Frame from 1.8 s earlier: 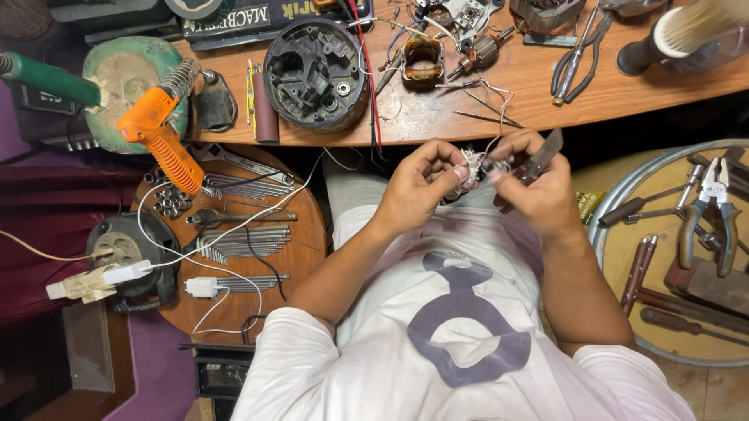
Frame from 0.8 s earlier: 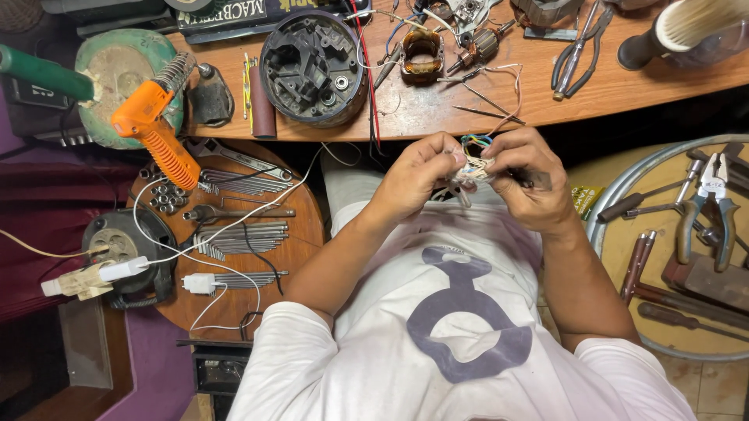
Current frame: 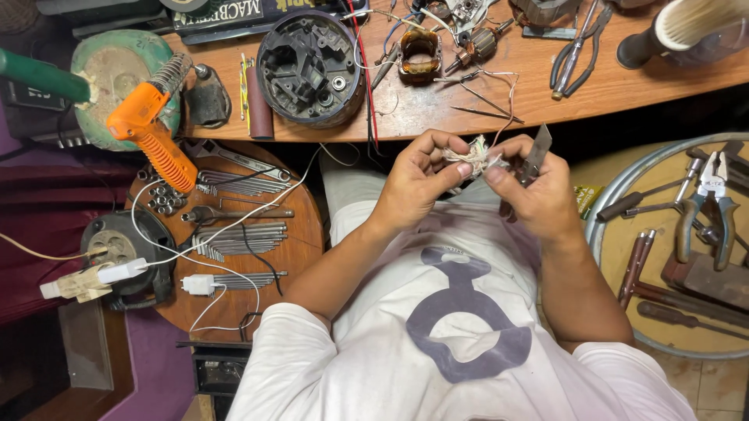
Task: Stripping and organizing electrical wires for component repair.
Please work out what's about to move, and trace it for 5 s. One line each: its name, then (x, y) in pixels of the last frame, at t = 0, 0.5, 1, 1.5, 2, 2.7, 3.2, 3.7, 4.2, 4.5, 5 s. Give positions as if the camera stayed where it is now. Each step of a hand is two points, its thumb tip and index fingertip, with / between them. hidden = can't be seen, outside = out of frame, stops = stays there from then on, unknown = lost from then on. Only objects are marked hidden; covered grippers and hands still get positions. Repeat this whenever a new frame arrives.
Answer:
grey cable with frayed end and coloured wires: (474, 157) (471, 167) (475, 153) (485, 148) (499, 150) (497, 143) (490, 136) (496, 138) (490, 140) (487, 132) (463, 134)
knife with dark red handle: (530, 166) (523, 174) (539, 165) (562, 163) (561, 153) (557, 158) (565, 162) (541, 180) (548, 156) (533, 174) (544, 161)
left hand: (468, 168)/(465, 147) (471, 150)/(473, 150) (478, 152)/(482, 144) (482, 156)/(488, 101) (455, 130)/(466, 112) (480, 161)/(487, 164) (467, 147)/(476, 151) (479, 152)/(479, 145) (488, 161)/(488, 155) (470, 147)/(473, 139) (494, 154)/(483, 124)
right hand: (486, 169)/(489, 154) (474, 178)/(479, 175) (492, 161)/(506, 165) (514, 161)/(515, 142) (524, 144)/(513, 154) (496, 172)/(502, 141) (512, 154)/(525, 148) (489, 174)/(495, 168) (512, 144)/(509, 146) (488, 177)/(490, 178) (504, 178)/(506, 119)

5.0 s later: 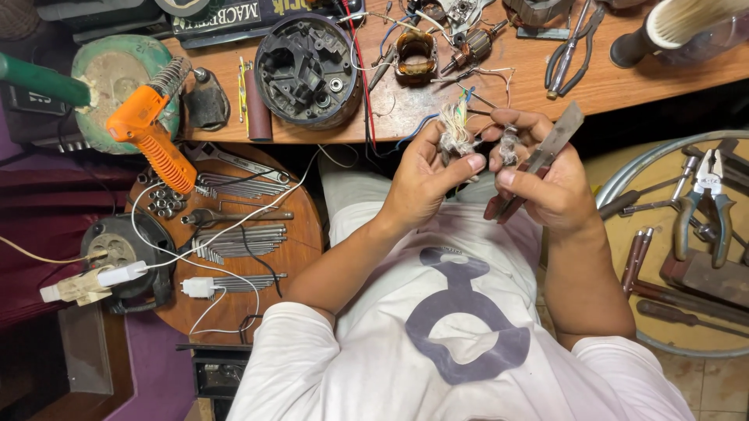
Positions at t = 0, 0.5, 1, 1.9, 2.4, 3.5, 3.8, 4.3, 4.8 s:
grey cable with frayed end and coloured wires: (456, 136) (428, 135) (489, 165) (507, 158) (513, 165) (480, 156) (479, 150) (482, 151) (488, 154)
knife with dark red handle: (537, 161) (561, 144) (539, 140) (595, 151) (597, 148) (549, 163) (554, 135) (564, 137) (544, 145)
left hand: (488, 155)/(476, 126) (454, 140)/(436, 129) (508, 182)/(495, 177) (471, 176)/(486, 156) (486, 185)/(489, 178) (485, 188)/(471, 185) (485, 187)/(470, 184) (484, 188)/(468, 186) (486, 188)/(484, 172)
right hand: (498, 178)/(500, 120) (537, 150)/(528, 106) (502, 137)/(505, 131) (556, 130)/(577, 136) (558, 130)/(580, 136) (495, 153)/(499, 144) (529, 120)/(527, 123) (539, 114)/(542, 115) (507, 134)/(523, 124)

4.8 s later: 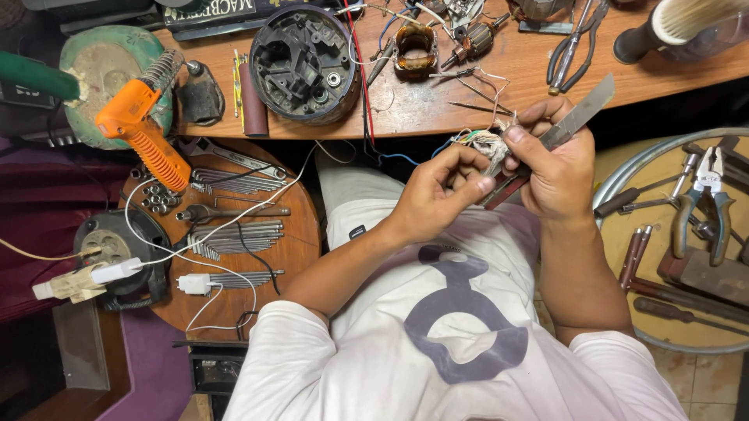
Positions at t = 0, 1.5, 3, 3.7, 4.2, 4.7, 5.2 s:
grey cable with frayed end and coloured wires: (491, 150) (486, 150) (465, 131) (469, 133) (465, 133) (460, 137) (466, 142)
knife with dark red handle: (549, 140) (540, 147) (515, 158) (480, 169) (485, 164) (474, 167) (475, 160)
left hand: (489, 184)/(487, 168) (474, 171)/(470, 171) (456, 167)/(467, 154) (460, 168)/(463, 150) (462, 174)/(463, 153) (464, 173)/(462, 155) (472, 182)/(470, 168)
right hand: (511, 129)/(527, 118) (509, 136)/(507, 131) (527, 155)/(522, 128) (485, 170)/(482, 140) (490, 166)/(485, 138) (476, 169)/(474, 143) (485, 159)/(478, 150)

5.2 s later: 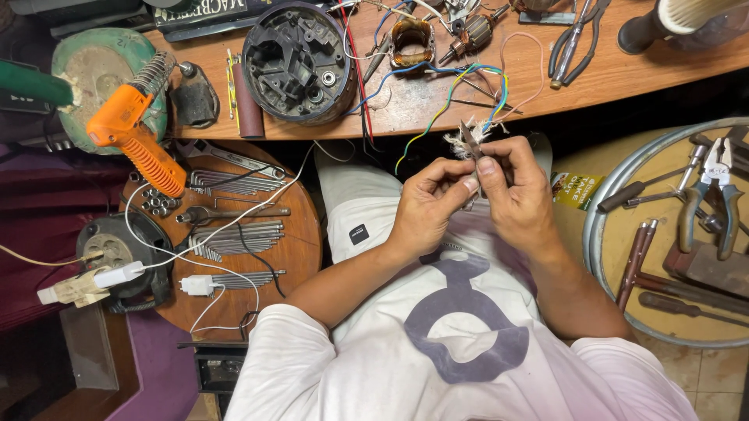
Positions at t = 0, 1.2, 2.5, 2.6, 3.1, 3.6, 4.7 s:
left hand: (475, 182)/(473, 167) (477, 186)/(480, 170) (474, 177)/(476, 162) (471, 174)/(473, 157) (464, 171)/(462, 148) (474, 174)/(468, 150) (478, 181)/(475, 158)

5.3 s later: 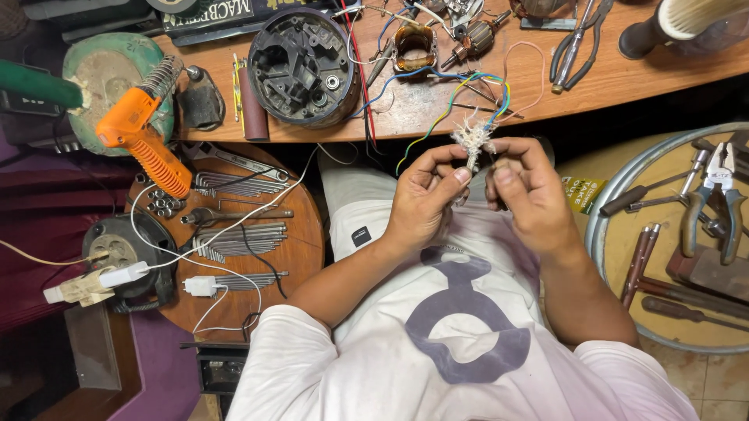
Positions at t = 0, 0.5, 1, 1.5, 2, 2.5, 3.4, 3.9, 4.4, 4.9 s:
grey cable with frayed end and coloured wires: (473, 139) (471, 142) (480, 142) (478, 150) (476, 148) (476, 146) (475, 141) (477, 142) (484, 139) (481, 124)
knife with dark red handle: (497, 172) (481, 162) (508, 178) (513, 166) (516, 162) (522, 155) (515, 166) (518, 167) (533, 155) (509, 170)
left hand: (465, 172)/(462, 153) (474, 178)/(470, 155) (470, 173)/(471, 152) (485, 177)/(482, 172) (469, 174)/(471, 167) (467, 172)/(469, 165) (458, 163)/(462, 151) (461, 160)/(463, 148) (471, 168)/(473, 153) (470, 164)/(469, 140)
right hand: (501, 170)/(491, 147) (487, 167)/(486, 146) (520, 150)/(495, 147) (488, 161)/(480, 160) (485, 161)/(484, 159) (504, 149)/(503, 142) (478, 155)/(482, 146) (472, 157)/(483, 149) (491, 143)/(498, 137) (524, 155)/(517, 121)

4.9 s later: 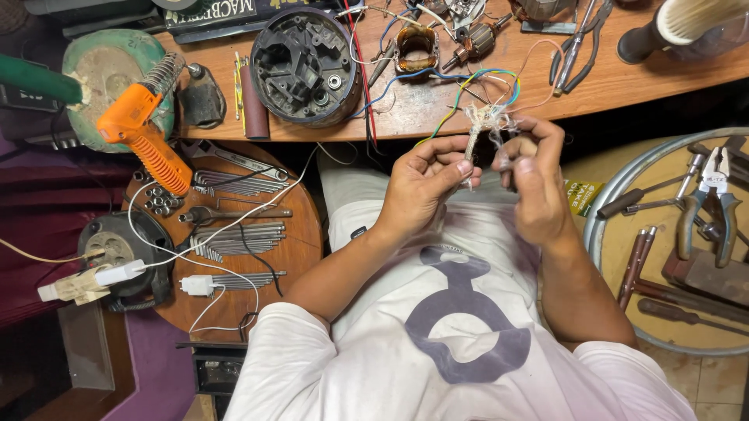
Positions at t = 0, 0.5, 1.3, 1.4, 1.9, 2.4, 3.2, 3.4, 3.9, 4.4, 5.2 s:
grey cable with frayed end and coloured wires: (481, 125) (482, 125) (478, 134) (478, 133) (479, 132) (484, 131) (485, 139) (487, 135) (488, 140) (483, 139) (490, 143)
knife with dark red handle: (509, 171) (482, 163) (494, 174) (494, 174) (483, 165) (497, 172) (505, 175) (494, 176) (498, 175) (491, 175) (530, 166)
left hand: (470, 165)/(468, 141) (473, 170)/(469, 147) (473, 178)/(471, 152) (469, 174)/(469, 150) (473, 178)/(471, 157) (474, 175)/(472, 152) (490, 180)/(492, 154) (475, 179)/(474, 157) (482, 182)/(480, 160) (481, 183)/(480, 163) (485, 178)/(480, 164)
right hand: (524, 157)/(517, 122) (488, 167)/(487, 138) (502, 155)/(492, 148) (503, 161)/(492, 150) (484, 167)/(482, 144) (506, 164)/(491, 148) (515, 153)/(495, 146) (500, 172)/(494, 146) (503, 166)/(495, 150) (501, 166)/(495, 152) (495, 156)/(498, 156)

